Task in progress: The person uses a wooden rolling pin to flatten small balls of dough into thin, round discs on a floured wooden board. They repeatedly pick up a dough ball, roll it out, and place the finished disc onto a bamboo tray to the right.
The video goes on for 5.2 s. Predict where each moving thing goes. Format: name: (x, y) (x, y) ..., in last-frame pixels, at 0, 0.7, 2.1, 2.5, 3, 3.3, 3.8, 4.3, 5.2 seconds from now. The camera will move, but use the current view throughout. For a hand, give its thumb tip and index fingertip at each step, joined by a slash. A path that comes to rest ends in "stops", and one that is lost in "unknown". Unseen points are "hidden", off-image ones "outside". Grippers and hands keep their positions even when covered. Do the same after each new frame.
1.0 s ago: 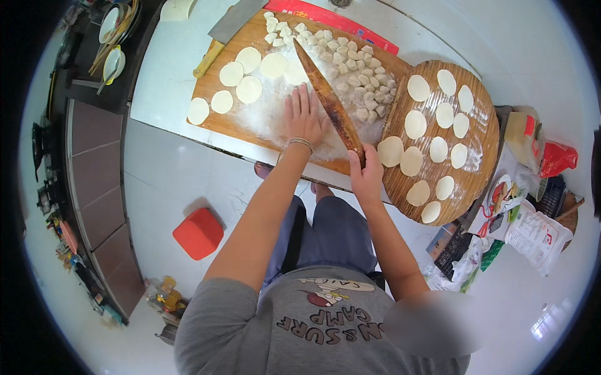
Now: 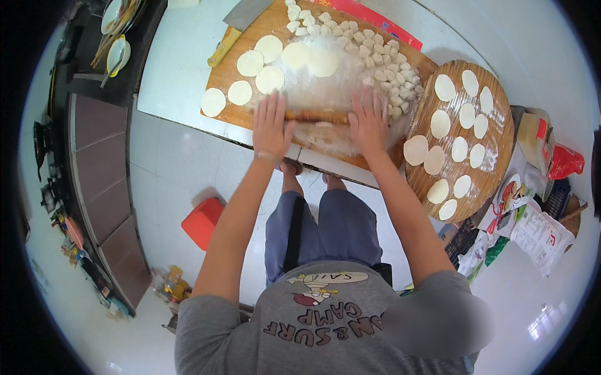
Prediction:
tapered wooden rolling pin: (319, 115) (324, 99) (311, 111) (316, 119) (338, 95) (324, 123) (315, 138) (319, 126) (352, 108)
round white dough disc: (322, 125) (336, 122) (317, 119) (317, 119) (322, 120) (322, 128) (322, 128) (322, 128) (313, 122)
left hand: (293, 124)/(281, 98) (331, 125)/(330, 118) (279, 115)/(263, 92) (302, 125)/(287, 96) (332, 140)/(321, 109) (301, 135)/(280, 108) (291, 146)/(276, 119) (293, 125)/(274, 102) (300, 141)/(307, 119)
right hand: (348, 117)/(354, 95) (352, 141)/(357, 133) (341, 100)/(346, 75) (339, 129)/(345, 112) (360, 134)/(368, 127) (355, 145)/(360, 133) (335, 147)/(341, 121) (339, 145)/(343, 128) (364, 151)/(367, 143)

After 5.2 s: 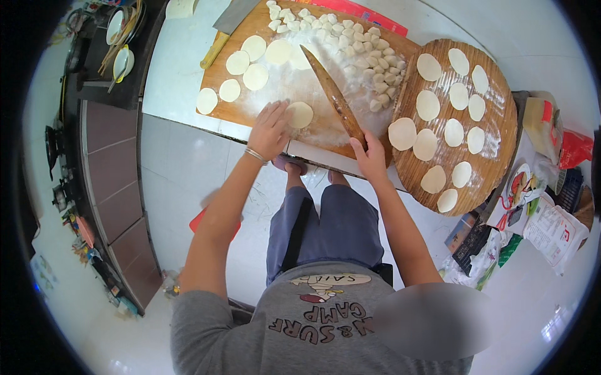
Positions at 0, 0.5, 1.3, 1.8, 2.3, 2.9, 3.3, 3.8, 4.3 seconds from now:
tapered wooden rolling pin: (336, 98) (305, 127) (298, 124) (324, 79) (329, 88) (305, 103) (301, 137) (316, 103) (341, 98)
round white dough disc: (299, 115) (301, 113) (301, 113) (307, 115) (310, 118) (308, 113) (304, 137) (308, 108) (316, 100)
left hand: (288, 135)/(292, 112) (278, 135)/(258, 112) (276, 138)/(260, 116) (303, 106)/(296, 96) (304, 116)/(298, 112) (282, 87)/(271, 64) (275, 139)/(262, 117) (292, 114)/(285, 104) (315, 99)/(306, 91)
right hand: (351, 141)/(356, 133) (330, 135)/(330, 120) (325, 112)/(327, 87) (345, 113)/(356, 108) (351, 128)/(361, 123) (327, 92)/(340, 67) (322, 149)/(325, 131) (337, 120)/(328, 133) (358, 123)/(347, 135)

